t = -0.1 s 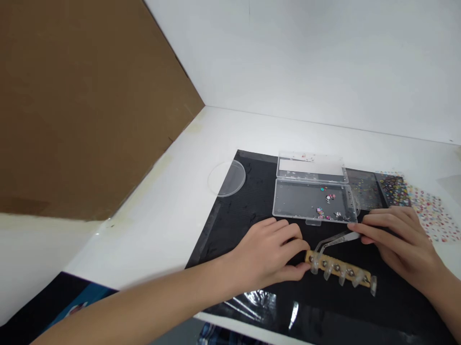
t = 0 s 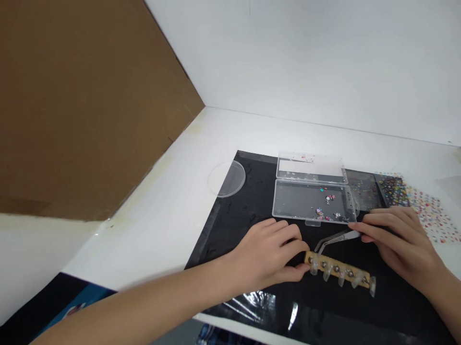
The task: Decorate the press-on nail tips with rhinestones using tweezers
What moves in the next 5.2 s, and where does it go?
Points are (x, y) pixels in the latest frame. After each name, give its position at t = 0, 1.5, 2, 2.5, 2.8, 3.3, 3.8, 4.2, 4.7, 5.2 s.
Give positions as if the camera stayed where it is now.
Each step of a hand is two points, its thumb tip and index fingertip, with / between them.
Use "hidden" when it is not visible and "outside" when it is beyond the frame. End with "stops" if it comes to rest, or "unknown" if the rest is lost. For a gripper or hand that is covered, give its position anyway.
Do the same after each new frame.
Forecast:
wooden nail tip stand with clear nail tips: (339, 270) (340, 274) (340, 274) (329, 263) (332, 266) (332, 267) (335, 272) stops
curved metal tweezers: (344, 237) (350, 245) (351, 245) (387, 236) (369, 256) (360, 252) (359, 250) (355, 253) (353, 250) (352, 250)
left hand: (313, 262)/(307, 250) (312, 265)/(307, 254) (312, 265)/(307, 254) (293, 250)/(294, 246) (297, 253)/(296, 247) (299, 255)/(297, 248) (307, 261)/(299, 249) (306, 260)/(300, 249) stops
right hand: (370, 228)/(353, 229) (378, 237)/(357, 233) (379, 238)/(359, 235) (404, 236)/(390, 230) (391, 251)/(374, 244) (389, 250)/(374, 246) (386, 247)/(367, 242) (384, 250)/(364, 246) (386, 248)/(364, 248) (382, 248)/(363, 247)

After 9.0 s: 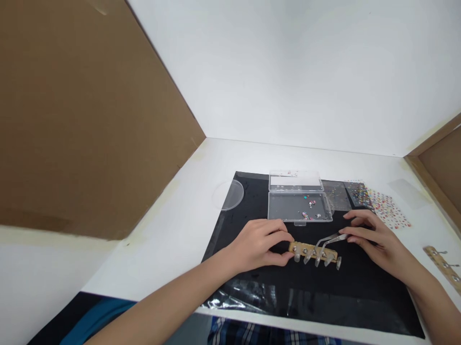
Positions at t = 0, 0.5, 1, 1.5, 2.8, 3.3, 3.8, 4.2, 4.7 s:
curved metal tweezers: (336, 238) (337, 238) (337, 238) (338, 236) (338, 236) (338, 235) (338, 235) (339, 235) (355, 211)
right hand: (351, 235)/(338, 234) (352, 235)/(339, 233) (352, 235)/(339, 233) (354, 234)/(341, 230) (355, 232)/(342, 230) (355, 232)/(342, 231) (357, 231)/(343, 230) (357, 231)/(343, 230) (370, 216)/(358, 206)

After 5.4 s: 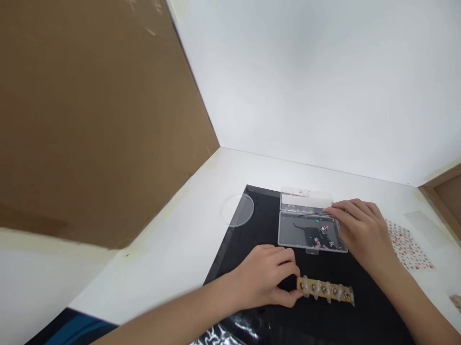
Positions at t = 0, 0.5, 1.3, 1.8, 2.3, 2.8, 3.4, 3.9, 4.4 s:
wooden nail tip stand with clear nail tips: (326, 289) (324, 289) (324, 288) (322, 282) stops
curved metal tweezers: (321, 214) (356, 206) (349, 196) (357, 244) (348, 260) (346, 260) (345, 260) (346, 261) (343, 263)
left hand: (300, 287)/(297, 277) (299, 288)/(296, 278) (299, 286)/(295, 277) (299, 273)/(298, 268) (297, 269)/(297, 264) (299, 272)/(299, 266) (300, 274)/(298, 266) stops
right hand: (345, 218)/(325, 212) (381, 215)/(360, 203) (375, 198)/(350, 196) (366, 249)/(352, 243) (362, 260)/(347, 251) (362, 261)/(345, 253) (363, 261)/(344, 252) (363, 262)/(346, 252) (360, 264)/(343, 256)

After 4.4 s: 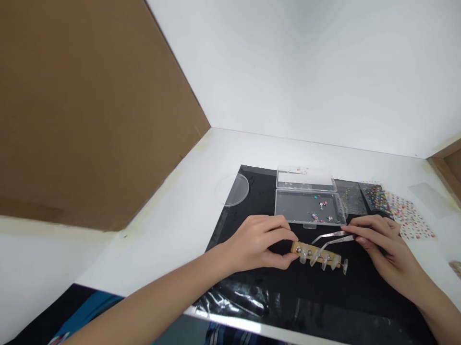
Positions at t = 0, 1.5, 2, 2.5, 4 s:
curved metal tweezers: (340, 237) (343, 239) (342, 241) (341, 242) (359, 239)
right hand: (359, 236)/(341, 230) (360, 238)/(344, 233) (359, 240)/(343, 235) (357, 241)/(341, 236) (376, 241)/(368, 235)

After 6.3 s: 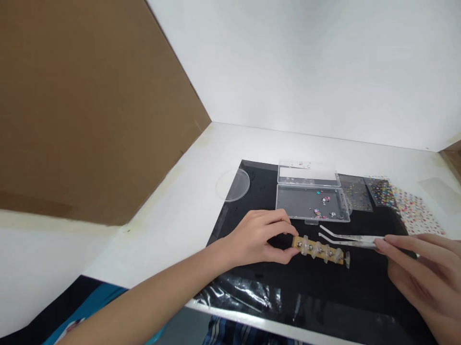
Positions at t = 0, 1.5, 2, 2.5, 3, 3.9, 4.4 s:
wooden nail tip stand with clear nail tips: (320, 250) (305, 235) (305, 235) (305, 237) stops
curved metal tweezers: (364, 241) (360, 244) (357, 240) (353, 236) (350, 233) stops
left hand: (297, 244)/(295, 237) (280, 230)/(282, 226) stops
right hand: (395, 243)/(369, 241) (391, 261)/(376, 253) unknown

